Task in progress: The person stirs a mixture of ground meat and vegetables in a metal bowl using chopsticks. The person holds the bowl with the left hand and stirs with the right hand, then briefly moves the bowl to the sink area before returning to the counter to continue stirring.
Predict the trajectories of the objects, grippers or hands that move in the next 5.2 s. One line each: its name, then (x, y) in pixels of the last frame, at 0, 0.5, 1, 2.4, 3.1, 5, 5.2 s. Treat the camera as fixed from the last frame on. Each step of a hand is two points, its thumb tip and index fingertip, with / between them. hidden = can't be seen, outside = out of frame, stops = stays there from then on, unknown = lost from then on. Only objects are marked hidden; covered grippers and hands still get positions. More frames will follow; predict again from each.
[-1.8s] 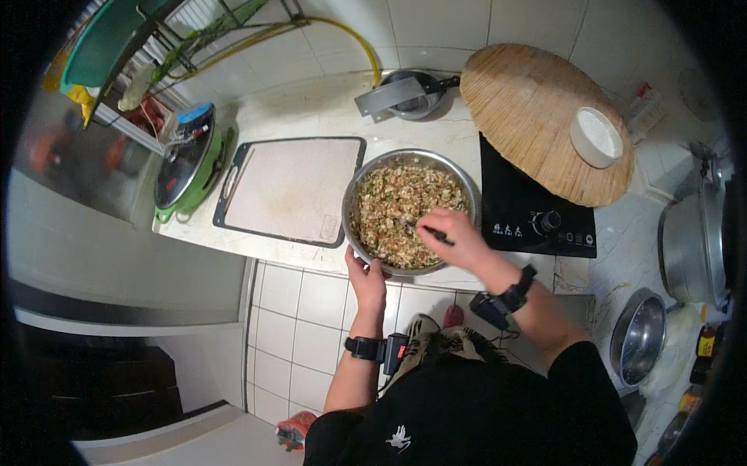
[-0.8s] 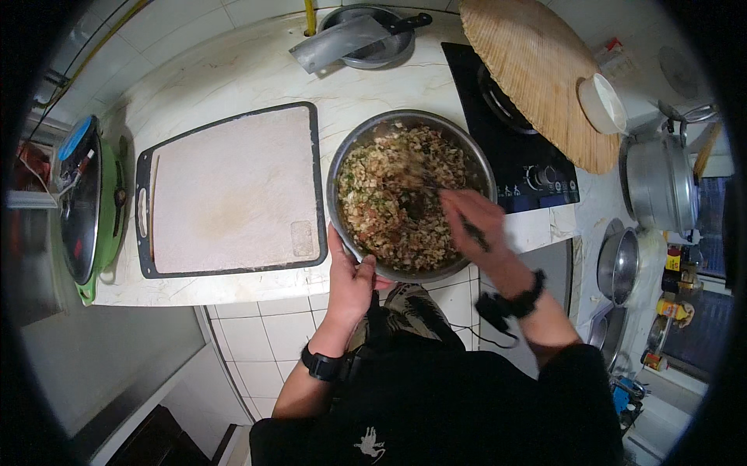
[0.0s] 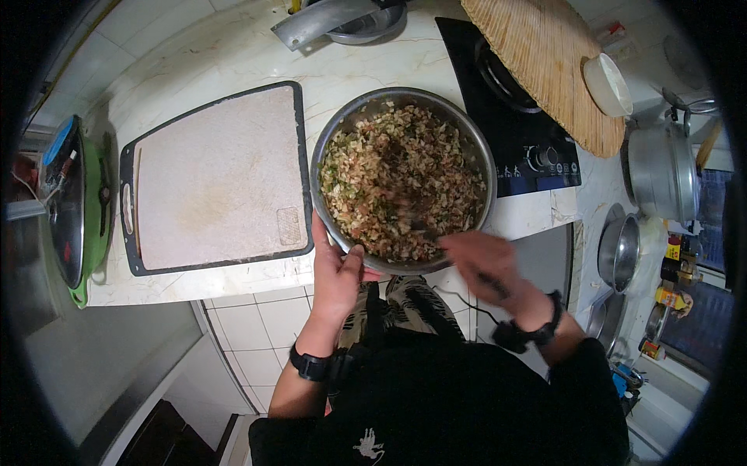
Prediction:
black chopstick: (453, 250) (447, 201) (453, 187) (535, 232) (479, 273) (471, 192) (498, 161)
black chopstick: (451, 255) (444, 204) (451, 194) (530, 244) (475, 277) (468, 196) (497, 166)
left hand: (357, 250)/(320, 206) (361, 251)/(327, 207) (334, 232)/(313, 191) (333, 234)/(312, 197) (347, 236)/(326, 198) (333, 236)/(317, 195) (319, 234)/(303, 192)
right hand: (456, 231)/(444, 224) (457, 206)/(449, 198) (442, 195)/(439, 183) (545, 243)/(544, 236) (471, 275)/(473, 257) (475, 190)/(473, 179) (479, 164)/(473, 158)

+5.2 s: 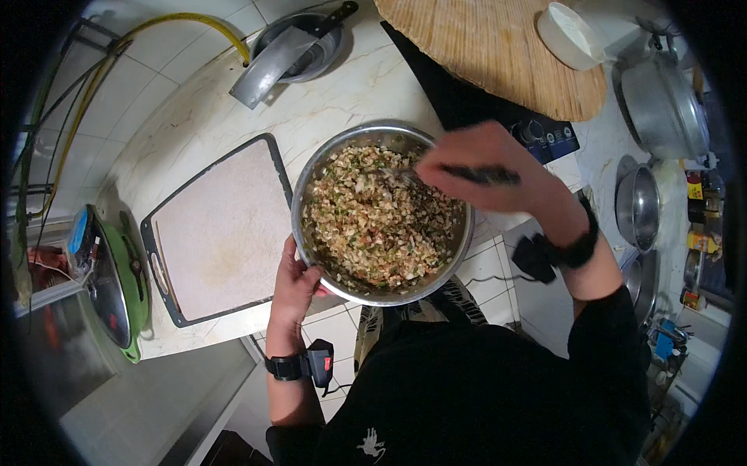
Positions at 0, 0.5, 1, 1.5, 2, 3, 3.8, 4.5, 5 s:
large steel bowl of meat and vegetable filling: (383, 212) (383, 199) (388, 192) stops
black chopstick: (449, 170) (512, 211) (428, 210) (456, 208) (416, 260) (462, 212) (479, 253) (464, 237) (430, 193)
black chopstick: (449, 176) (509, 219) (425, 214) (453, 213) (413, 264) (460, 216) (479, 259) (462, 241) (426, 197)
left hand: (319, 267)/(300, 231) (349, 270)/(330, 243) (328, 249)/(303, 219) (332, 249)/(305, 215) (334, 248)/(307, 215) (333, 249)/(307, 216) (334, 249)/(313, 216) (347, 256)/(319, 222) (349, 257)/(321, 221)
right hand: (428, 181)/(423, 174) (514, 220)/(510, 211) (433, 221)/(426, 205) (433, 216)/(427, 203) (413, 243)/(410, 235) (442, 220)/(440, 212) (472, 265)/(470, 261) (445, 234)/(438, 227) (424, 225)/(416, 208)

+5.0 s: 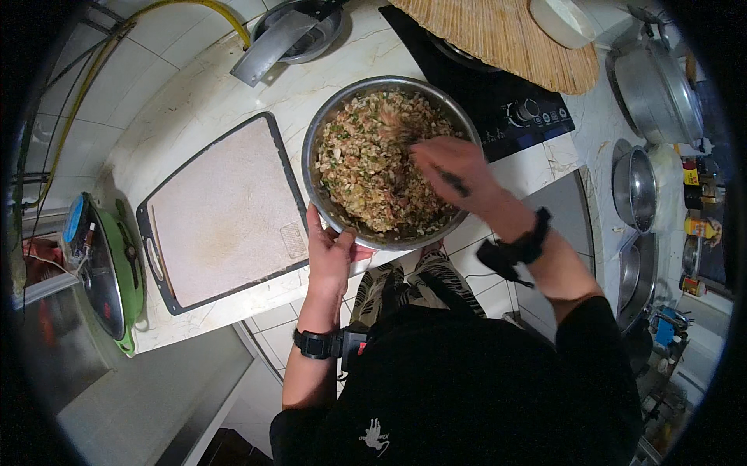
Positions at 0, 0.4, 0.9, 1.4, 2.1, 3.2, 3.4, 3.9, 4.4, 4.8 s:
large steel bowl of meat and vegetable filling: (392, 163) (390, 165) (389, 167) (387, 168) (390, 171) (390, 179) (391, 174) (405, 170) (404, 172) (399, 173)
black chopstick: (432, 161) (436, 192) (434, 184) (468, 180) (436, 232) (457, 95) (513, 124) (494, 162) (422, 219) (417, 194)
black chopstick: (428, 164) (433, 196) (434, 184) (473, 179) (435, 232) (450, 104) (503, 140) (468, 164) (402, 215) (407, 188)
left hand: (350, 231)/(320, 196) (345, 229)/(320, 197) (344, 231)/(315, 198) (345, 230)/(322, 198) (354, 240)/(324, 208) (312, 221)/(292, 182) (317, 229)/(291, 194) (347, 239)/(316, 214) (353, 238)/(321, 208) (357, 243)/(323, 208)
right hand: (427, 193)/(419, 176) (433, 197)/(427, 187) (438, 186)/(434, 178) (457, 188)/(457, 184) (439, 217)/(432, 210) (468, 114)/(463, 109) (508, 131)/(501, 126) (485, 183)/(481, 171) (437, 228)/(428, 217) (429, 209)/(417, 199)

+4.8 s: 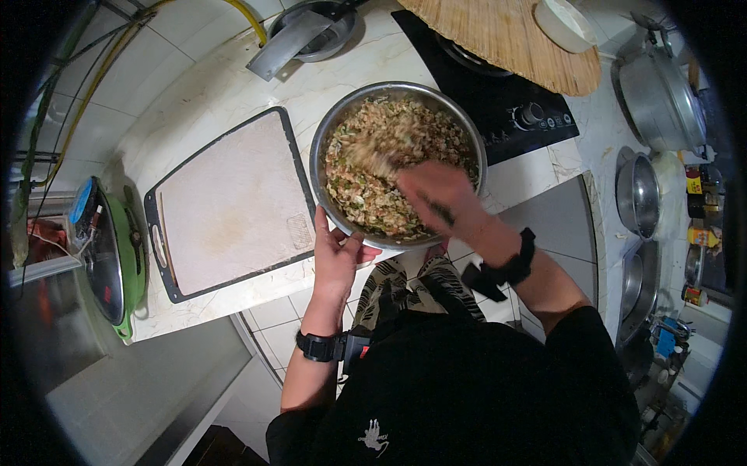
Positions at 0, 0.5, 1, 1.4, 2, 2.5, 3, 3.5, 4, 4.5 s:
large steel bowl of meat and vegetable filling: (398, 165) (396, 169) (398, 167) (392, 168) (556, 203) (589, 201) (616, 201) (626, 200) stops
black chopstick: (416, 188) (433, 187) (467, 185) (458, 190) (450, 235) (450, 235) (450, 235) (650, 230) (653, 239) (645, 236)
black chopstick: (412, 191) (443, 191) (475, 197) (403, 198) (453, 251) (453, 251) (453, 251) (649, 233) (652, 235) (625, 232)
empty steel basin: (638, 195) (638, 195) (638, 195) (638, 195) (638, 195) (622, 117) (606, 88) stops
left hand: (356, 236)/(325, 201) (357, 236)/(325, 201) (356, 234)/(328, 201) (339, 223)/(333, 219) (486, 243)/(485, 232) (538, 229)/(531, 219) (583, 213)/(575, 205) (584, 209)/(575, 198) (640, 229)/(650, 224) (623, 236)/(629, 230)
right hand: (427, 203)/(416, 192) (427, 193)/(425, 184) (464, 184)/(463, 184) (443, 188)/(446, 185) (620, 248)/(621, 243) (625, 183)/(621, 172) (626, 262)/(635, 246) (651, 227)/(648, 227) (652, 245)/(655, 235) (650, 245)/(645, 241)

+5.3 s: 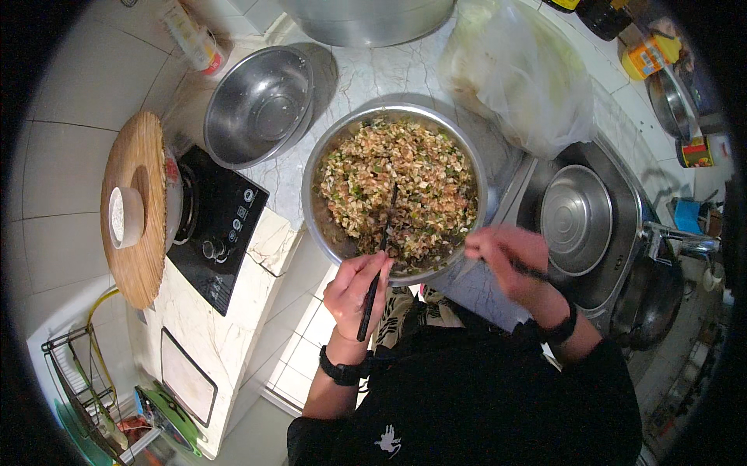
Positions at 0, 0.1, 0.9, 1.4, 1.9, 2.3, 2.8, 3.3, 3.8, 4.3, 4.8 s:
black chopstick: (496, 254) (479, 216) (464, 241) (436, 212) (432, 196) (426, 214) (487, 188) (435, 211) (428, 265) (462, 212) (411, 260)
black chopstick: (378, 263) (376, 265) (359, 276) (447, 176) (440, 185) (424, 202) (493, 171) (438, 207) (430, 264) (465, 208) (414, 255)
left hand: (388, 262)/(380, 254) (385, 267)/(378, 260) (371, 268)/(362, 260) (373, 257)/(337, 227) (350, 250)/(336, 234) (351, 250)/(329, 227) (351, 253)/(329, 230) (352, 253)/(323, 227) (350, 253)/(322, 229) (350, 254)/(323, 229) (345, 256)/(321, 230)
right hand: (480, 243)/(476, 239) (490, 219)/(484, 218) (470, 256)/(467, 242) (411, 214)/(410, 202) (431, 198)/(432, 190) (412, 215)/(411, 209) (453, 171)/(452, 169) (430, 226)/(419, 217) (428, 245)/(417, 233) (438, 216)/(434, 208) (405, 270)/(406, 261)

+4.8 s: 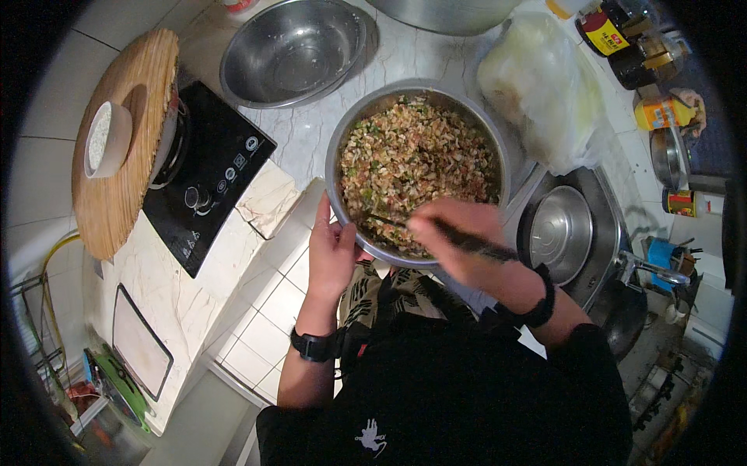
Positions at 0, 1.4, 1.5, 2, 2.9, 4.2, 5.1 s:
black chopstick: (444, 235) (541, 143) (547, 189) (526, 183) (440, 211) (458, 237) (505, 221)
black chopstick: (447, 231) (544, 132) (550, 180) (530, 178) (444, 208) (462, 233) (501, 209)
left hand: (351, 225)/(326, 193) (334, 190)/(325, 162) (338, 204)/(323, 177) (369, 231)/(355, 200) (371, 228)/(343, 188) (370, 230)/(333, 187) (371, 230)/(336, 187)
right hand: (435, 245)/(438, 235) (539, 136)/(532, 137) (543, 179)/(540, 178) (509, 191)/(511, 185) (447, 213)/(446, 207) (470, 218)/(466, 209) (474, 212)/(476, 205)

